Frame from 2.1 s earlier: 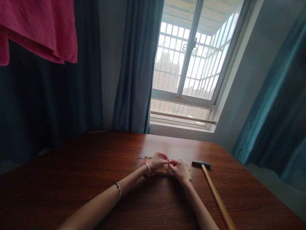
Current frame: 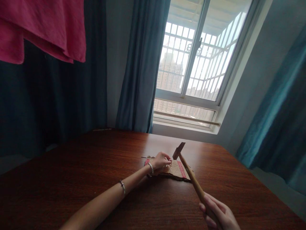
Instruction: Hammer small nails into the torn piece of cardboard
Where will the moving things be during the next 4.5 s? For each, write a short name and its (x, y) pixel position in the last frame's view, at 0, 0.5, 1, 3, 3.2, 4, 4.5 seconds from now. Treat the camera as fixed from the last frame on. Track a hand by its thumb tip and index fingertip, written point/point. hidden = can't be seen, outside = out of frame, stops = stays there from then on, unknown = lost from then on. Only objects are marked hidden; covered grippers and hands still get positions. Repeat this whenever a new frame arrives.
wooden-handled hammer: (194, 182) (192, 183) (192, 183) hidden (212, 189) stops
left hand: (171, 162)/(171, 162) (171, 163)/(171, 162) (171, 163)/(171, 163) (171, 164)/(171, 163) (171, 164)/(172, 161) (142, 156)/(140, 156) (146, 157)/(145, 158)

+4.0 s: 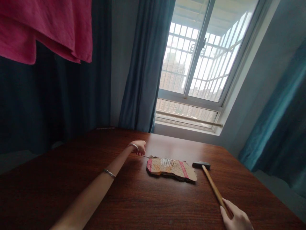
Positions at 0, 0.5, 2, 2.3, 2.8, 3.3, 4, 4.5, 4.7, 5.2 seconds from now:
small metal nail: (146, 157) hidden (174, 155) (176, 155) (180, 160) (177, 163) stops
left hand: (145, 155)/(143, 155) (149, 156)/(147, 157) (175, 153)/(174, 156) (176, 155)/(175, 157) (174, 155)/(173, 155) (171, 156)/(171, 157) (176, 164)/(176, 163) stops
right hand: (224, 207)/(223, 201) (193, 160)/(191, 158) (181, 154)/(179, 152) (178, 156)/(175, 154) (181, 159)/(180, 160) (178, 161)/(177, 162) (177, 164)/(176, 165) (177, 165)/(176, 165) (177, 164)/(176, 164) (221, 200)/(225, 198)

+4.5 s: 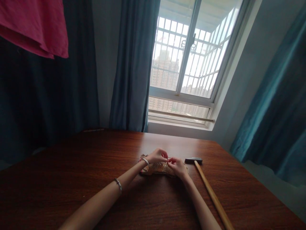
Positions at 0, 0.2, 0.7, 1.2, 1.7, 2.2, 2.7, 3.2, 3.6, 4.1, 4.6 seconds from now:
wooden-handled hammer: (207, 184) (207, 184) (206, 182) (201, 175) (188, 180) (186, 179) (185, 180) (200, 178) (205, 181) stops
small metal nail: (168, 161) (167, 161) (166, 160) (166, 161) (166, 162) (166, 162) (166, 162) (166, 168) stops
left hand: (169, 161)/(168, 160) (168, 161)/(168, 160) (168, 161)/(168, 160) (168, 161)/(168, 161) (168, 161)/(168, 161) (167, 161)/(168, 161) (167, 161)/(167, 161) (164, 148)/(163, 150) (152, 157)/(152, 157) (154, 162)/(154, 161) (154, 162)/(155, 162)
right hand: (169, 163)/(167, 163) (168, 162)/(167, 163) (211, 194)/(215, 191) (207, 191)/(206, 199) (196, 191)/(192, 197) (194, 190)/(190, 199) (192, 191)/(191, 205) (203, 192)/(202, 188) (210, 192)/(208, 187) stops

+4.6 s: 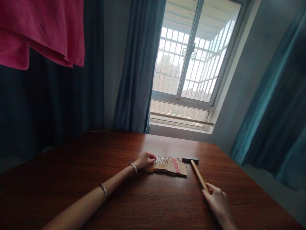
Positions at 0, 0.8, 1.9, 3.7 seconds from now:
torn piece of cardboard: (164, 166) (164, 166) (163, 169) (161, 174)
left hand: (156, 160)/(156, 160) (156, 162)/(156, 161) (153, 169)/(154, 163) (148, 168)/(156, 165)
right hand: (206, 190)/(205, 184) (198, 181)/(197, 175) (169, 168)/(169, 163) unknown

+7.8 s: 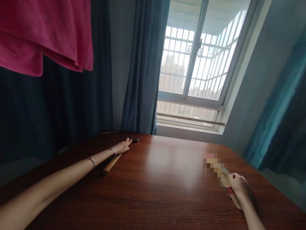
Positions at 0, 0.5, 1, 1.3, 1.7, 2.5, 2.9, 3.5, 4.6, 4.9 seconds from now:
torn piece of cardboard: hidden (177, 167) (145, 171) (145, 172) (146, 172) (146, 170) (145, 170) (146, 174) stops
small metal nail: hidden hidden hidden hidden (156, 164) (153, 164) (154, 160) (154, 155) (155, 160) (155, 160)
small metal nail: hidden hidden hidden hidden (142, 164) (141, 164) (141, 164) hidden (139, 156) (140, 157)
left hand: (128, 148)/(130, 142) (128, 148)/(131, 141) (134, 143)/(133, 143) (143, 154)/(144, 156) (138, 165)/(141, 164) (139, 165)/(140, 166) (138, 165)/(139, 166) (139, 155)/(139, 156) (137, 157)/(138, 157) (140, 158)/(141, 158)

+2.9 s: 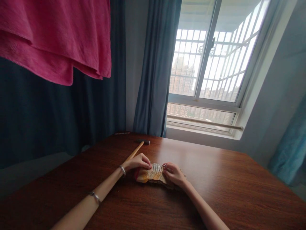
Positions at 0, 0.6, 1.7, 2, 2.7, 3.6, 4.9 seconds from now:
small metal nail: hidden (163, 172) (163, 172) (163, 172) (162, 171) (166, 158) hidden
small metal nail: (152, 167) hidden (150, 159) (152, 159) (151, 159) (151, 159) hidden
small metal nail: hidden (153, 170) (153, 170) (153, 170) (153, 170) (152, 153) hidden
left hand: (149, 168)/(151, 169) (150, 157)/(150, 159) (148, 159)/(149, 159) (151, 161)/(152, 160) (152, 171)/(153, 171) (150, 156)/(150, 157) (154, 172)/(153, 171)

